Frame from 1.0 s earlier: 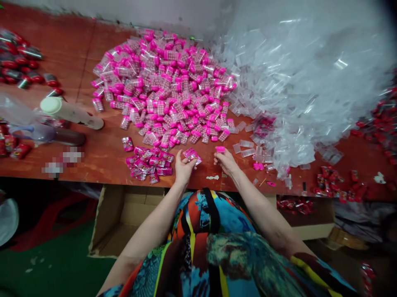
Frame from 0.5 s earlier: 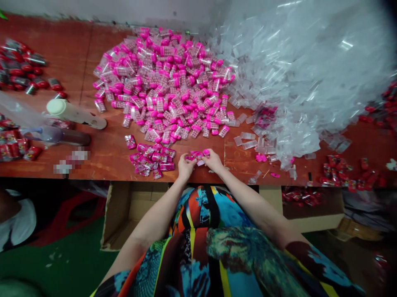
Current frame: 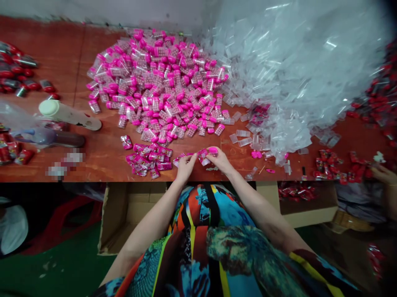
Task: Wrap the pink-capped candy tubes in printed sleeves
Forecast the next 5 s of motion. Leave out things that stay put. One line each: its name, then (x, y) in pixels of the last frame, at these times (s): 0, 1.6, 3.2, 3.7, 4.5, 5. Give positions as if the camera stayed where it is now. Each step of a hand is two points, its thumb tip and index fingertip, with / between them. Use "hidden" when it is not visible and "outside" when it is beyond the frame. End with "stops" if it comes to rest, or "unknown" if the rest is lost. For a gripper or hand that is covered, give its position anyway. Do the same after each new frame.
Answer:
pink-capped candy tube: (212, 152) (213, 158) (204, 161) (203, 164) (161, 165) hidden
pink printed sleeve: (202, 155) (208, 156) (203, 162) (203, 164) (161, 166) hidden
left hand: (197, 156)/(195, 160) (216, 149)/(213, 158) (204, 156)/(203, 160) (206, 155)/(202, 162) (161, 160)/(171, 164) (197, 161)/(195, 166)
right hand: (205, 155)/(207, 150) (210, 161)/(213, 148) (198, 166)/(203, 153) (196, 168)/(199, 154) (191, 159)/(190, 158) (194, 161)/(197, 157)

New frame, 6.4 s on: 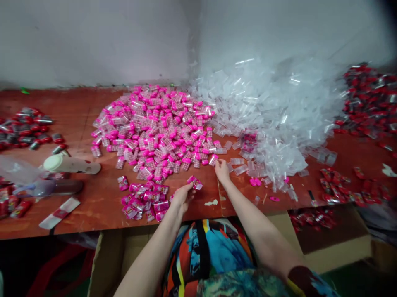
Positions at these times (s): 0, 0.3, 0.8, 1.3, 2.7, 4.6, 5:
pink-capped candy tube: (213, 162) (213, 162) (206, 165) (214, 160) (202, 164) hidden hidden
stack of pink printed sleeves: hidden hidden hidden hidden hidden (175, 198) (183, 192)
pink printed sleeve: (195, 183) (194, 183) (193, 168) (202, 164) (203, 168) hidden hidden
left hand: (197, 183)/(193, 186) (195, 180)/(190, 186) (190, 162)/(183, 171) (199, 155)/(195, 161) (208, 160)/(204, 172) unknown

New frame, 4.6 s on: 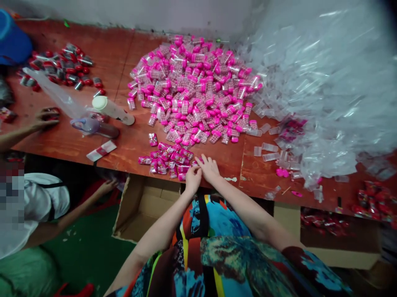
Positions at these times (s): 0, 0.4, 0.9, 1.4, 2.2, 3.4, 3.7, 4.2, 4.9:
pink-capped candy tube: hidden hidden hidden hidden hidden (237, 136) (237, 136) (237, 136) (228, 136)
stack of pink printed sleeves: (196, 163) (206, 160) (218, 159) (214, 158) (214, 158) (216, 158) (219, 158) stops
pink printed sleeve: hidden hidden hidden hidden hidden hidden hidden (224, 153) (217, 142)
right hand: (202, 167)/(197, 163) (211, 164)/(206, 160) (223, 167)/(221, 161) (218, 160)/(215, 157) (218, 160)/(217, 156) (218, 163)/(220, 163) (223, 160)/(227, 157) (228, 155)/(223, 154) (231, 136)/(230, 133)

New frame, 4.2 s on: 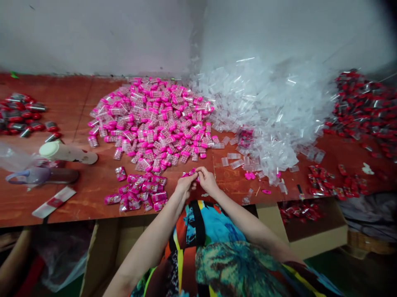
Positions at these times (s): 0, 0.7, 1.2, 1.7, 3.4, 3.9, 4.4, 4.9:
pink-capped candy tube: (203, 153) (196, 155) (196, 162) (199, 165) (194, 168) (190, 167) (187, 171) (147, 189)
pink printed sleeve: (194, 172) (185, 164) (188, 162) (196, 164) (194, 169) (191, 168) (188, 171) (148, 189)
left hand: (201, 171)/(195, 177) (182, 165)/(180, 166) (184, 163)/(184, 163) (197, 156)/(195, 165) (194, 164)/(193, 168) unknown
right hand: (198, 173)/(193, 174) (200, 154)/(198, 152) (196, 160)/(199, 160) (197, 166)/(199, 162) (190, 174)/(191, 164) (192, 171)/(192, 158) (186, 177)/(186, 166) (190, 186)/(188, 183)

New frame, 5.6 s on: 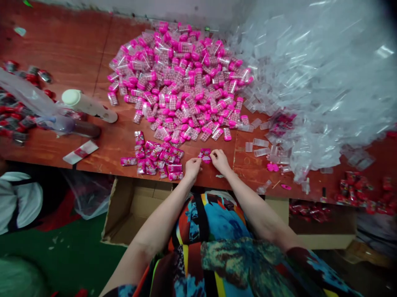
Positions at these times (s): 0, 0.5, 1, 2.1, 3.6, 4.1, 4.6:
pink-capped candy tube: (227, 134) (227, 134) (227, 134) (224, 156) (224, 177) (223, 178) (221, 181)
pink printed sleeve: hidden hidden hidden (206, 155) (221, 174) (220, 176) (219, 178)
left hand: (203, 158)/(202, 161) (215, 156)/(206, 160) (208, 156)/(198, 157) (204, 144)/(203, 151) (227, 161)/(220, 170) (227, 164)/(219, 172) (227, 174)/(220, 183)
right hand: (211, 155)/(211, 157) (212, 154)/(216, 152) (219, 153)/(218, 146) (224, 150)/(218, 156) (220, 180)/(218, 164) (217, 182)/(222, 160) (211, 183)/(218, 164)

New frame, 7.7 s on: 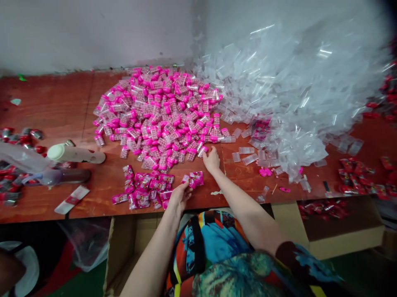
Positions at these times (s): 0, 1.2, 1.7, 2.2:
pink-capped candy tube: hidden (206, 181) (201, 185) (200, 191)
pink printed sleeve: (187, 181) (197, 176) (198, 184) (201, 193)
left hand: (189, 181)/(189, 182) (198, 170)/(196, 176) (201, 177)/(198, 181) (199, 181)/(197, 182)

